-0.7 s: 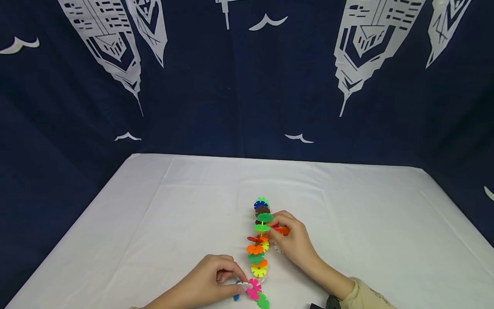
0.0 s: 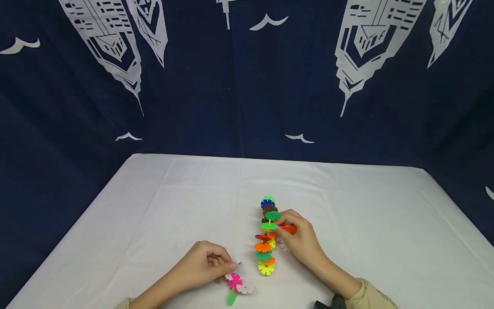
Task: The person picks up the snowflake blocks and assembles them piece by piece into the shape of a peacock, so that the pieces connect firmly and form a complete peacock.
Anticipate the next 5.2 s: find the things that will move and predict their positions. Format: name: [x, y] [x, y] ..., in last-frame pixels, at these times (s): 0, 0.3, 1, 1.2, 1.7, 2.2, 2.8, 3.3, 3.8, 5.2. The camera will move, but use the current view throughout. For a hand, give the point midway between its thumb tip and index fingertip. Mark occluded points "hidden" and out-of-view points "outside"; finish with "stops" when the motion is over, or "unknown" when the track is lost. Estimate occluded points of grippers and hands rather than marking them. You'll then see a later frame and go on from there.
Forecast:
small blue, white, pink and green snowflake block assembly: [235, 282] [227, 266] [246, 241] stops
left hand: [240, 270] [236, 251] [250, 234] [251, 233] [250, 233] [250, 233] [250, 233] [254, 232] [254, 234] [268, 216]
right hand: [281, 228] [285, 231] [284, 235] [282, 235] [282, 236] [284, 235] [282, 234] [281, 234] [281, 235] [272, 265]

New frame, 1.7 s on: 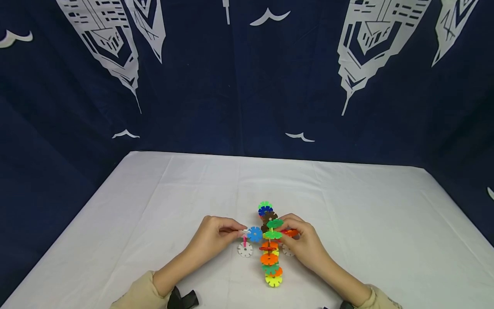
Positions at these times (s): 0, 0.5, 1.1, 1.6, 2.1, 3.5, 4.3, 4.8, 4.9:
large multicolored snowflake block assembly: [270, 243] [270, 242] [270, 242] [269, 242] [269, 242] [268, 241] [262, 237] [262, 219] [263, 214]
small blue, white, pink and green snowflake block assembly: [247, 240] [247, 241] [247, 240] [248, 241] [249, 241] [249, 242] [242, 253] [255, 242] [258, 236]
left hand: [250, 233] [250, 234] [249, 233] [253, 233] [254, 234] [268, 216] [242, 224] [238, 218] [240, 215]
right hand: [282, 236] [284, 236] [282, 235] [281, 235] [281, 236] [272, 267] [286, 254] [291, 220] [291, 213]

